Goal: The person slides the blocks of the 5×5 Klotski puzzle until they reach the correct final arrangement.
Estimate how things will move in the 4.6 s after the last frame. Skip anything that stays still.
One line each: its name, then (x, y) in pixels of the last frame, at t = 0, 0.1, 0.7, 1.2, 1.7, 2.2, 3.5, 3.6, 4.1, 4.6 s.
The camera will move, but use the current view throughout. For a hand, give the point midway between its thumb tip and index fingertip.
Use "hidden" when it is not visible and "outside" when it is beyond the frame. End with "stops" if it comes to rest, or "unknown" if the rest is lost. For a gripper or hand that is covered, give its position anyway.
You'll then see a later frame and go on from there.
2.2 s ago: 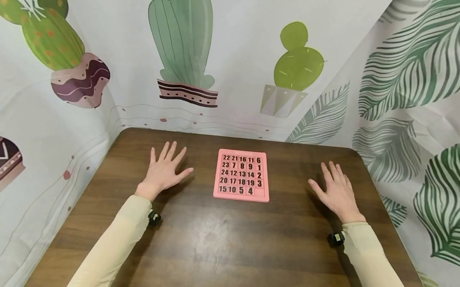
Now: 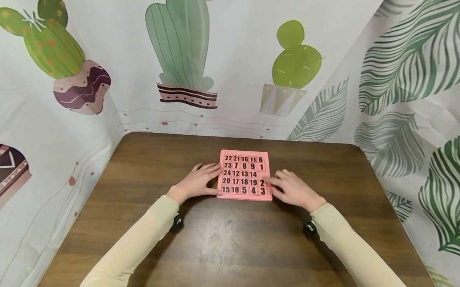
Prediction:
right hand: (268, 185) (266, 179) (267, 178) (261, 174) (258, 165) (254, 166) (231, 164) (231, 165) (235, 172) (231, 167)

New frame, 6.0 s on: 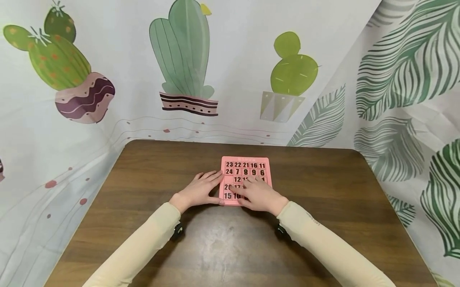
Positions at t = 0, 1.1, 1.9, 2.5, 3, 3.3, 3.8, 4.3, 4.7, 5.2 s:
pink number 15 tile: (228, 196) (228, 196) (228, 187) stops
right hand: (235, 195) (233, 200) (234, 194) (241, 202) (234, 201) (250, 202) (251, 204) (250, 203) (261, 205) (253, 205)

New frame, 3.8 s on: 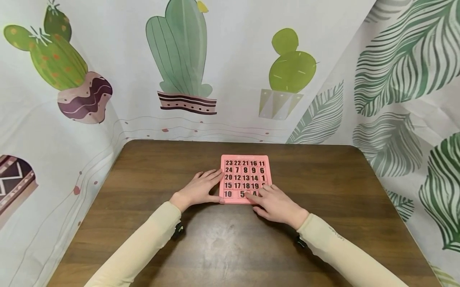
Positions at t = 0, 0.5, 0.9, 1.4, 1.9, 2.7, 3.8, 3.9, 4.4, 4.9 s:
right hand: (251, 202) (250, 201) (261, 203) (253, 203) (272, 201) (264, 202) (270, 198) (269, 194) (268, 188) (269, 192)

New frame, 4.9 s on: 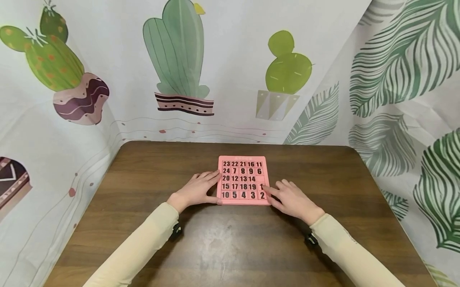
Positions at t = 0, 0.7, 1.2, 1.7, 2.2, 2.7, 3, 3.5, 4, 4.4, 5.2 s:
right hand: (266, 193) (264, 183) (264, 185) (262, 174) (263, 179) (263, 176) (255, 173) (262, 172) (247, 171) (251, 171) (238, 171)

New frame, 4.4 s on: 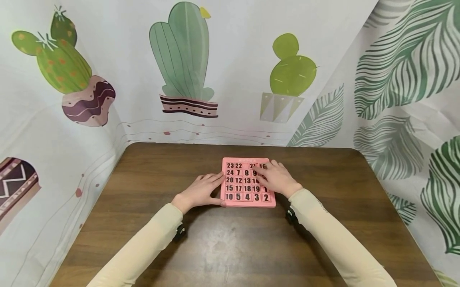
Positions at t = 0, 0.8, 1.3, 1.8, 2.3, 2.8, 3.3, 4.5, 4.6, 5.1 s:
right hand: (255, 173) (242, 172) (249, 173) (236, 172) (240, 172) (236, 179) (233, 175) (235, 183) stops

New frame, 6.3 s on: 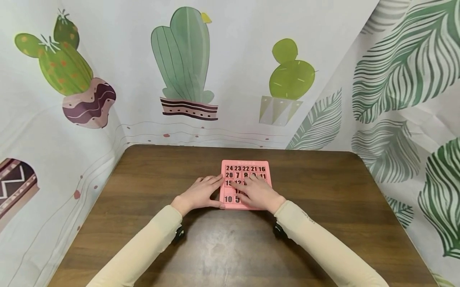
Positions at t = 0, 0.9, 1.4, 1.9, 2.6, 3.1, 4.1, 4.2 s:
right hand: (235, 190) (236, 210) (236, 205) (236, 201) (242, 209) (237, 208) (248, 207) (247, 207)

